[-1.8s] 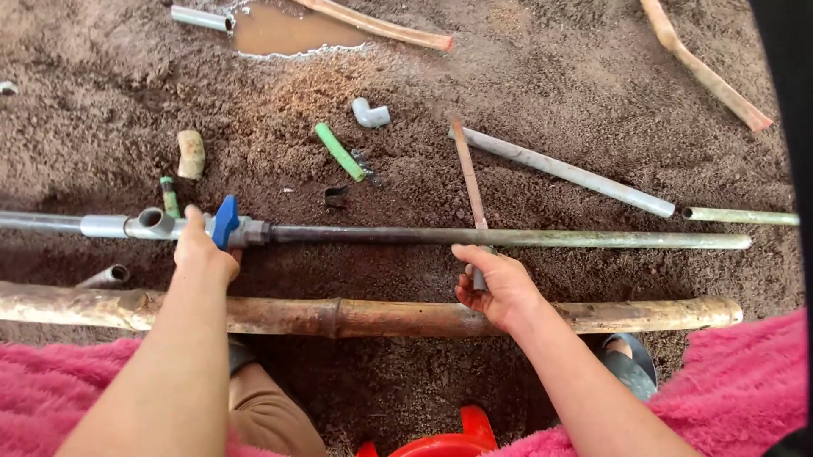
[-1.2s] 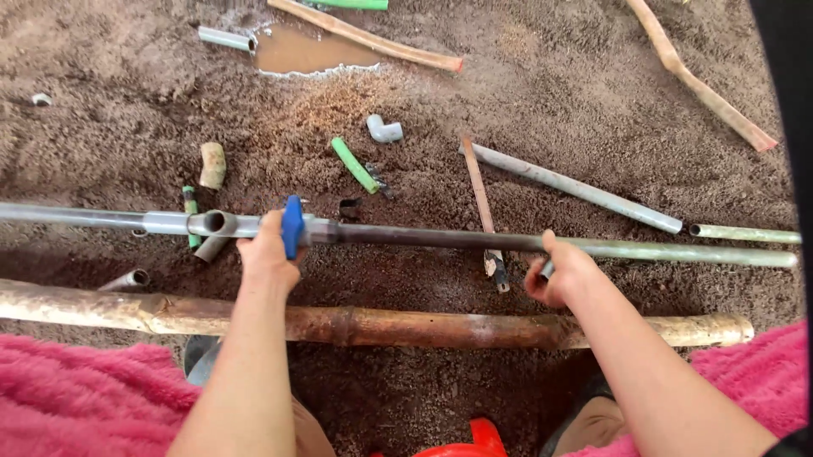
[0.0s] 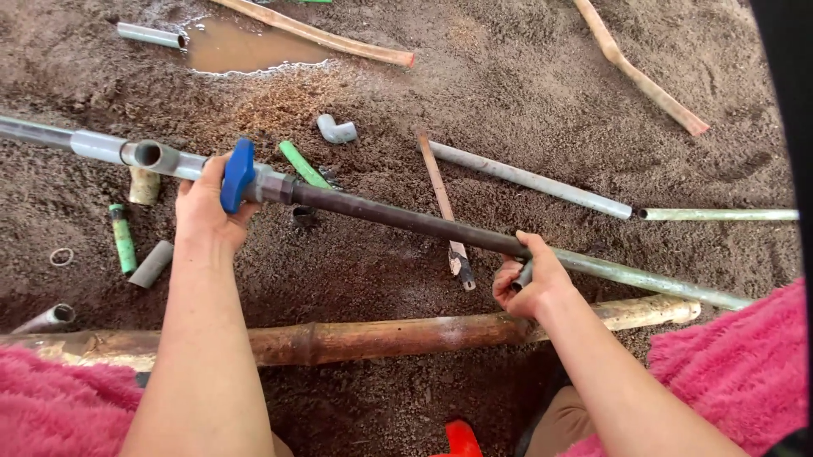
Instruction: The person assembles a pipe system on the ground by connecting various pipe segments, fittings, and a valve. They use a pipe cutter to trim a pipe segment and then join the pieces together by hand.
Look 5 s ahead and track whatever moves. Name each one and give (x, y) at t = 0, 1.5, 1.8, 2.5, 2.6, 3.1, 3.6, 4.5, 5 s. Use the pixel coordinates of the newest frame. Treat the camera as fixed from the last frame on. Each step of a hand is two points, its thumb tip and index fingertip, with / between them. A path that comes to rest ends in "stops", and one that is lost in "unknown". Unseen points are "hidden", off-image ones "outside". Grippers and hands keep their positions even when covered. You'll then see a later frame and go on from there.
long pipe assembly with blue valve: (269, 185) (277, 180) (275, 183) (273, 174) (273, 174) (256, 178) (236, 180) (241, 150) (242, 156)
short narrow grey pipe piece: (523, 275) (527, 271) (528, 272) (528, 270) (528, 269) (516, 269) (500, 240) (496, 236) (495, 242)
left hand: (226, 152)/(203, 168) (232, 142)/(205, 160) (229, 149)/(204, 165) (228, 137)/(204, 153) (227, 135)/(203, 152) (206, 141)/(188, 158) (125, 149)/(178, 161) (193, 159)/(182, 160) (189, 141)/(171, 149)
right hand: (522, 235)/(510, 254) (523, 239)/(511, 254) (522, 239)/(511, 255) (522, 234)/(513, 250) (522, 234)/(511, 250) (508, 235)/(498, 254) (498, 190)/(496, 218) (497, 191)/(490, 211) (489, 198)/(480, 219)

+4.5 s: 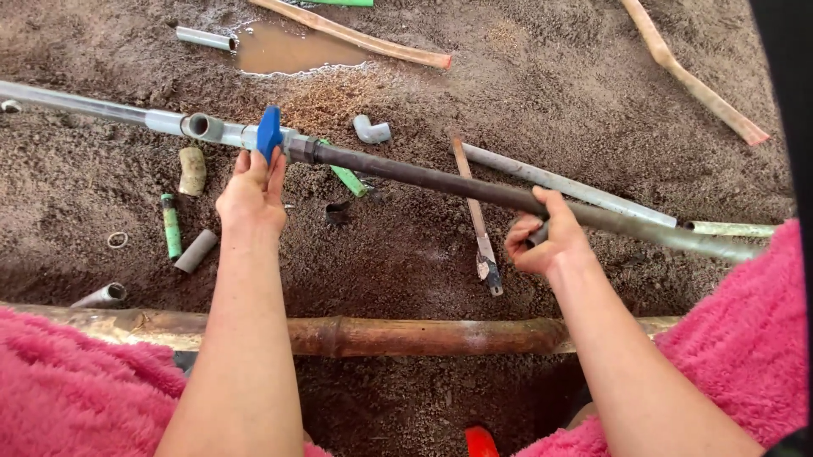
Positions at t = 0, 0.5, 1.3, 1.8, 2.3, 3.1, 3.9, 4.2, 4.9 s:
long pipe assembly with blue valve: (297, 146) (297, 152) (297, 140) (306, 159) (314, 165) (311, 160) (311, 139) (312, 135) (306, 134)
short narrow grey pipe piece: (537, 236) (535, 243) (546, 220) (552, 218) (512, 236) (533, 225) (529, 189) (530, 190) (547, 198)
left hand: (256, 153)/(244, 154) (253, 136)/(236, 144) (257, 130)/(242, 138) (361, 160)/(341, 166) (370, 175)/(346, 173) (365, 172)/(326, 173) (355, 132)/(335, 142) (354, 125)/(336, 137) (353, 124)/(328, 138)
right hand: (540, 191)/(531, 211) (531, 198)/(520, 219) (548, 166)/(535, 192) (551, 161)/(537, 193) (508, 200)/(501, 213) (552, 185)/(542, 206) (507, 185)/(508, 196) (512, 190)/(508, 200) (529, 200)/(527, 202)

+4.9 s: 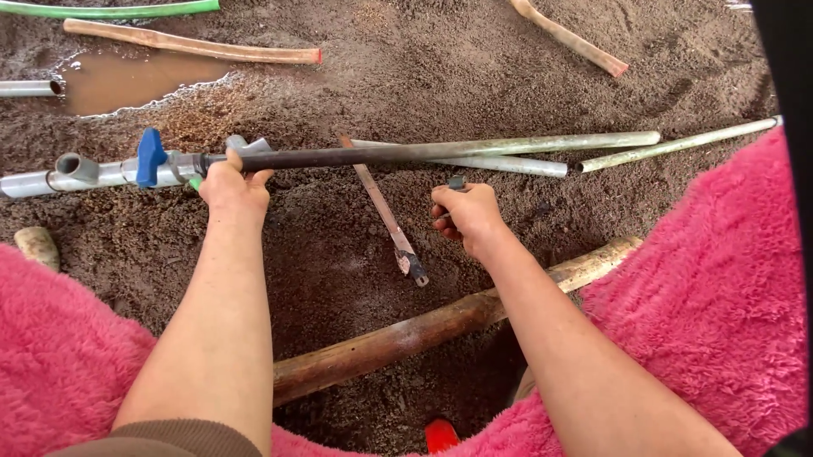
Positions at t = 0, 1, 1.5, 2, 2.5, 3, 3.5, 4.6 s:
long pipe assembly with blue valve: (185, 166) (192, 201) (181, 232) (162, 235) (175, 209) stops
short narrow grey pipe piece: (455, 188) (432, 200) (399, 229) (415, 248) (418, 215) (390, 237) (389, 253) hidden
hacksaw blade with wrapped handle: (382, 211) (382, 211) (382, 211) (382, 211) (382, 211) (382, 211) (382, 211) (388, 233)
short green hose piece: (197, 183) (197, 183) (197, 183) (197, 183) (197, 183) (197, 183) (197, 183) (217, 238)
left hand: (228, 148)/(208, 168) (227, 176)/(219, 220) (216, 202)/(210, 257) (213, 203)/(213, 239) (229, 204)/(231, 209) (271, 222)/(273, 219) (280, 223)/(282, 220) (268, 240)/(263, 244)
right hand: (436, 195)/(437, 195) (414, 216)/(416, 216) (386, 247)/(389, 247) (414, 219)/(415, 230) (407, 185)/(414, 195) (373, 216)/(373, 220) (369, 232)/(367, 232) (396, 288)/(413, 273)

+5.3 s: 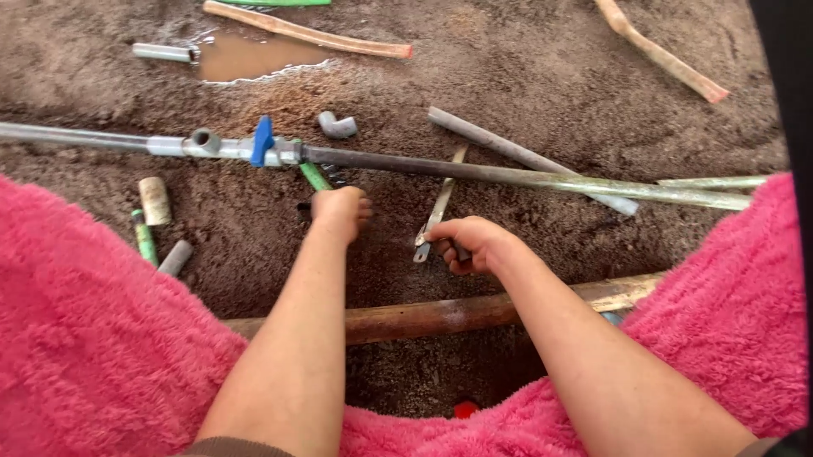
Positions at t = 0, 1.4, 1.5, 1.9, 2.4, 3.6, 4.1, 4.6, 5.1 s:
short narrow grey pipe piece: (460, 251) (456, 126) (448, 159) (427, 195) (418, 191) (394, 151) (341, 182) (369, 182) (322, 216)
hacksaw blade with wrapped handle: (441, 203) (417, 100) (415, 141) (388, 169) (385, 165) (349, 134) (263, 157) (317, 156) (294, 182)
short green hose piece: (315, 176) (330, 140) (328, 144) (338, 182) (185, 174) (155, 227) stops
short dirty grey pipe offcut: hidden hidden (62, 322) (62, 322) (62, 322) (123, 208) (181, 191) stops
left hand: (358, 196)/(349, 198) (346, 139)/(360, 154) (352, 149)/(359, 163) (347, 203)/(358, 214) (214, 173)/(235, 169) (35, 172)/(32, 202) (268, 134)/(281, 142) (370, 134)/(343, 140) (332, 191)/(321, 206)
right hand: (428, 240)/(440, 239) (430, 82)/(433, 83) (423, 124)/(436, 134) (397, 170)/(405, 174) (393, 165)/(397, 170) (374, 138)/(371, 144) (293, 164)/(307, 193) (386, 128)/(357, 152) (323, 152)/(308, 200)

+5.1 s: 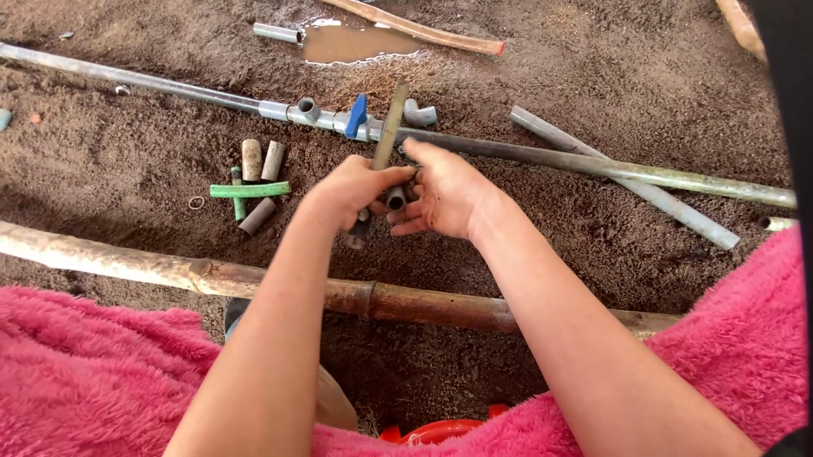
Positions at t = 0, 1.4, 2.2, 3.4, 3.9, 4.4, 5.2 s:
short narrow grey pipe piece: (396, 197) (469, 165) (543, 176) (713, 245) hidden hidden outside
hacksaw blade with wrapped handle: (381, 157) (443, 119) (523, 147) (513, 149) (526, 155) (538, 135) (539, 127)
medium-length grey PVC pipe: (625, 176) (625, 176) (625, 176) (633, 163) (615, 182) (582, 192) (738, 176)
left hand: (409, 174)/(396, 188) (473, 124)/(463, 142) (526, 134)/(555, 143) (516, 146)/(535, 167) (531, 143)/(552, 162) (540, 123)/(568, 135) (541, 119)/(566, 137)
right hand: (408, 134)/(386, 179) (475, 172)/(471, 181) (561, 145)/(548, 172) (757, 216)/(750, 227) (709, 264)/(711, 267) (643, 274)/(637, 287) outside/(774, 237)

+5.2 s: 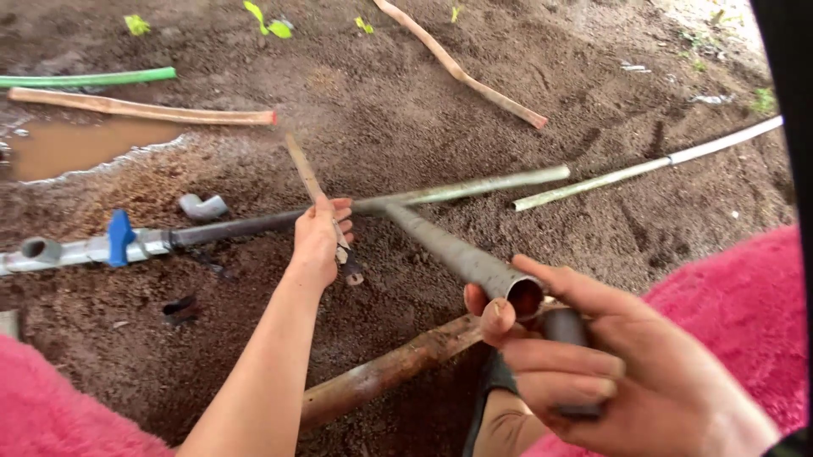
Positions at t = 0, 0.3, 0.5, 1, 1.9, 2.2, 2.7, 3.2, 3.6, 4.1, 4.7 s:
short narrow grey pipe piece: (570, 361) (490, 280) (407, 296) (347, 339) (329, 325) (329, 333) (340, 324) (352, 314) (272, 310) (270, 304) (309, 287)
hacksaw blade with wrapped handle: (320, 203) (317, 223) (306, 241) (277, 307) (298, 306) (304, 309) (298, 289) (293, 300) (257, 320) (252, 299) (298, 285)
medium-length grey PVC pipe: (451, 251) (448, 218) (412, 200) (313, 253) (297, 222) (299, 234) (319, 199) (434, 224) (447, 283) (441, 229) (488, 227)
left hand: (319, 196)/(348, 206) (316, 210)/(343, 222) (313, 230)/(332, 241) (296, 311)/(283, 311) (304, 312)/(336, 315) (312, 306)/(342, 315) (324, 272)/(344, 282) (338, 302)/(352, 302) (276, 289)/(289, 300) (278, 303)/(283, 301) (313, 277)/(321, 288)
right hand: (539, 265)/(489, 293) (463, 212)/(445, 226) (384, 241)/(371, 248) (318, 299)/(308, 316) (316, 287)/(304, 306) (322, 287)/(307, 306) (336, 268)/(324, 276) (370, 255)/(356, 258) (378, 258)/(360, 269) (334, 267)/(322, 270) (367, 263)/(358, 257)

